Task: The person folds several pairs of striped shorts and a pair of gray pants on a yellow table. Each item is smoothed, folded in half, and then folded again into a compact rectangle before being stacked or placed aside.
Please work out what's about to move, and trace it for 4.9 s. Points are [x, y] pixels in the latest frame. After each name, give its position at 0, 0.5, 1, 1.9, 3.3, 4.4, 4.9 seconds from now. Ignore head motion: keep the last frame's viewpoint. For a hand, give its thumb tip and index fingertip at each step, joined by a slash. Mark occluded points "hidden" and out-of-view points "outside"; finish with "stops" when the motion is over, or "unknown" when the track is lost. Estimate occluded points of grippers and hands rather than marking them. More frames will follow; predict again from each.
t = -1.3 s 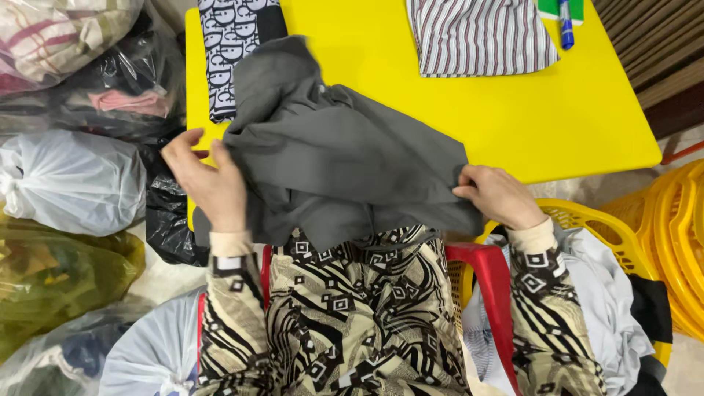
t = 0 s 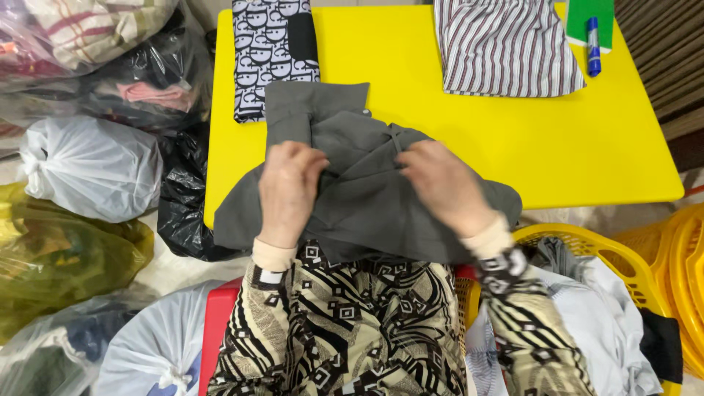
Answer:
left hand: [320, 163]/[318, 158] [319, 185]/[305, 168] [333, 196]/[291, 157] [299, 171]/[303, 178] [300, 196]/[273, 178] [312, 194]/[278, 162] [256, 128]/[260, 113]
right hand: [406, 173]/[403, 158] [370, 224]/[375, 200] [359, 136]/[362, 137] [360, 200]/[366, 190] [350, 218]/[358, 215] [409, 190]/[415, 178] [482, 218]/[490, 204]

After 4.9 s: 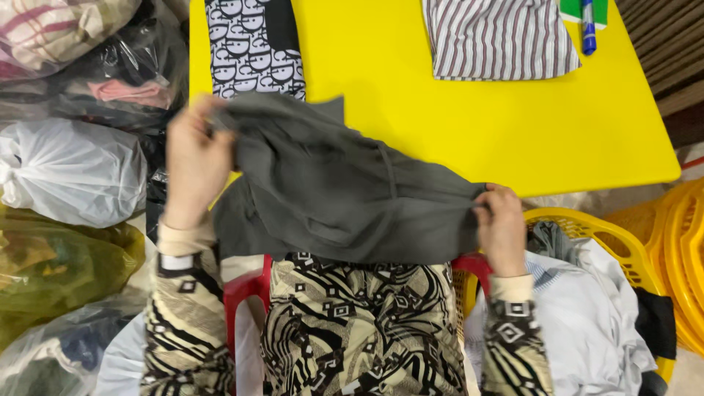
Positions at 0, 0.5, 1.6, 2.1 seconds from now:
gray pants: [341, 189] [379, 123] [377, 120] [375, 91]
right hand: [476, 208]/[484, 194] [535, 13]/outside [458, 192]/[465, 187] [486, 120]/[485, 116]

